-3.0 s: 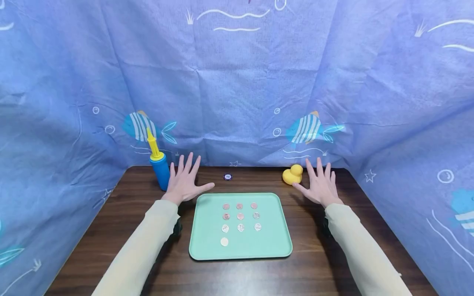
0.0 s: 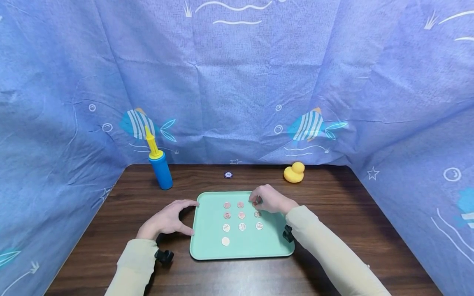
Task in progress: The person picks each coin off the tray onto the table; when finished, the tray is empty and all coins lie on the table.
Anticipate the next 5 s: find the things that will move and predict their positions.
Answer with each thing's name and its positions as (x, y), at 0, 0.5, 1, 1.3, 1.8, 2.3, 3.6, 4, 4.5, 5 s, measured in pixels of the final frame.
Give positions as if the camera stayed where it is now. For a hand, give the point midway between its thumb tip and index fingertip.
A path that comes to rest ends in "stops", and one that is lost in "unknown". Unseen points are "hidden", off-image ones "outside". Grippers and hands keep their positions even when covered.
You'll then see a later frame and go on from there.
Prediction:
copper coin: (255, 205) (255, 205) (255, 205) (255, 204) (257, 203) (261, 204) (294, 202) stops
right hand: (253, 206) (253, 206) (255, 206) (255, 206) (256, 206) (261, 206) (294, 204) stops

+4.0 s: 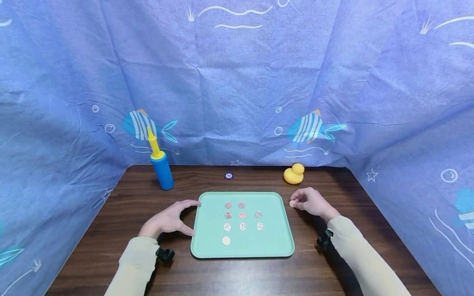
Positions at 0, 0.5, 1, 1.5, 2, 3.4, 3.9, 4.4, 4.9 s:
right hand: (293, 205) (292, 205) (292, 205) (286, 199) (268, 200) (240, 207) stops

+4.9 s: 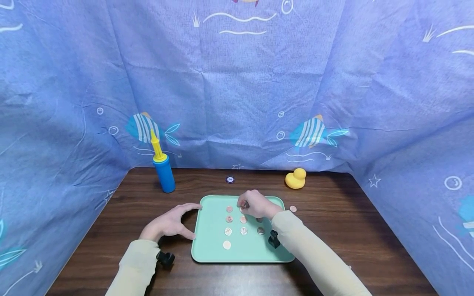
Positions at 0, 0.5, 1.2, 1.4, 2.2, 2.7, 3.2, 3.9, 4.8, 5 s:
copper coin: (241, 209) (242, 209) (243, 210) (244, 210) (251, 212) (263, 210) (276, 207) (291, 204) (301, 208) (301, 208)
right hand: (239, 211) (240, 211) (241, 211) (242, 212) (250, 213) (262, 212) (276, 209) (291, 206) (301, 209) (302, 209)

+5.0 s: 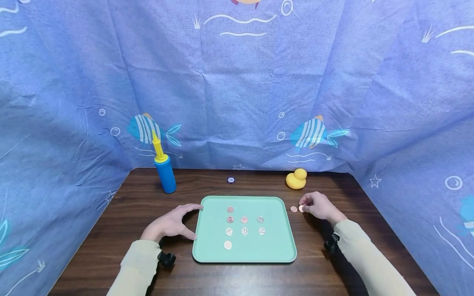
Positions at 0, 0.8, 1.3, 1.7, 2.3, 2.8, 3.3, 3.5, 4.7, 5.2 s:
right hand: (303, 209) (303, 210) (295, 204) (278, 203) (262, 208) (247, 211) (233, 212) (228, 213) (227, 213) (232, 213)

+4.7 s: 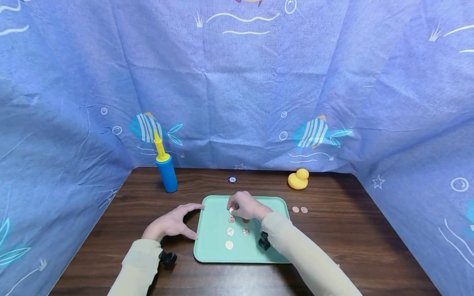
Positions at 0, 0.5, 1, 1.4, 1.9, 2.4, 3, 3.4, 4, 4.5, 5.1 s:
copper coin: (231, 210) (234, 210) (253, 209) (270, 205) (288, 204) (304, 204) (313, 210) stops
right hand: (229, 213) (234, 213) (252, 210) (269, 207) (288, 207) (304, 206) (313, 211) (313, 212) (313, 211) (293, 203) (267, 210)

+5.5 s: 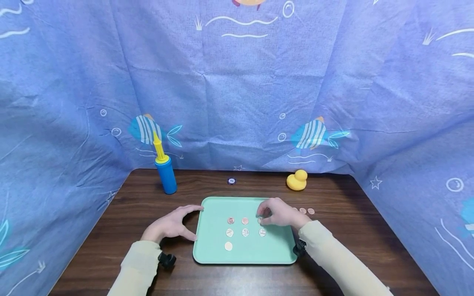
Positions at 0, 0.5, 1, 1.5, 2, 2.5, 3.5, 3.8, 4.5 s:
silver coin: (261, 220) (260, 220) (260, 220) (259, 220) (259, 220) (259, 219) (278, 212) (293, 210) (299, 222)
right hand: (260, 221) (259, 222) (260, 221) (260, 222) (260, 222) (262, 222) (279, 214) (293, 213) (300, 223)

